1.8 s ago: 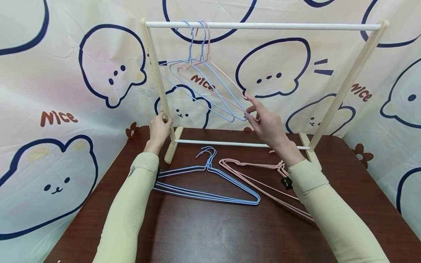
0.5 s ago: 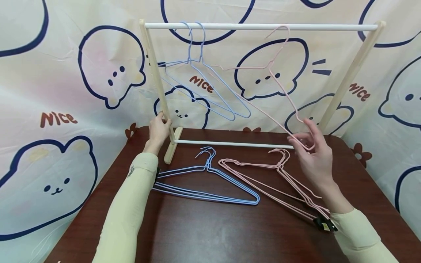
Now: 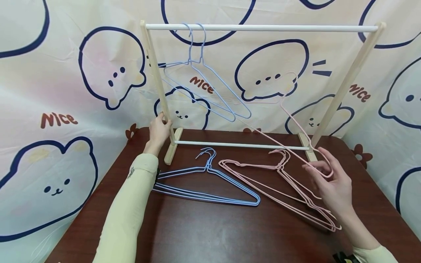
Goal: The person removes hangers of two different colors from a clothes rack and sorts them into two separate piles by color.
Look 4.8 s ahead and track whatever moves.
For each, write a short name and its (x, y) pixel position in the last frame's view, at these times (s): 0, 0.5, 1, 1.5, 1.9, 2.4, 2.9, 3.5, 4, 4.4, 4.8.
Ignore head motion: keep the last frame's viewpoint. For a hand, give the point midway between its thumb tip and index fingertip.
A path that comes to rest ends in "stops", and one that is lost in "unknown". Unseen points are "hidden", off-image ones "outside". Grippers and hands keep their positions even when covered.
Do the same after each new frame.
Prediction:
pink wire hanger: (282, 126) (283, 147) (284, 164) (286, 178) (285, 183) stops
right hand: (309, 158) (314, 176) (321, 191) (327, 205) (325, 209) (329, 210) (311, 188) (276, 151) (260, 133) (248, 122) (238, 115)

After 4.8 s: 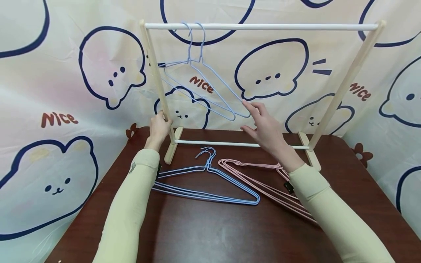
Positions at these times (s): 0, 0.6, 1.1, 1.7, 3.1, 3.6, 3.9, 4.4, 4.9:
blue wire hanger: (206, 81) (207, 81) (212, 80) (233, 74) (239, 127) (222, 154) (211, 170) (208, 182) (207, 184)
right hand: (238, 114) (235, 107) (240, 104) (262, 105) (273, 150) (261, 168) (249, 178) (246, 188) (245, 192)

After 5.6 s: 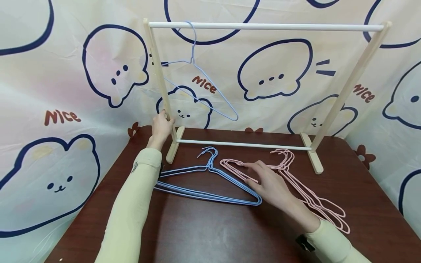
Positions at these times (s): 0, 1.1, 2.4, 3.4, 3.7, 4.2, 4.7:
blue wire hanger: (196, 83) (196, 83) (194, 82) (217, 76) (222, 88) (228, 111) (231, 146)
right hand: (240, 172) (232, 125) (227, 111) (256, 112) (265, 121) (276, 141) (274, 162)

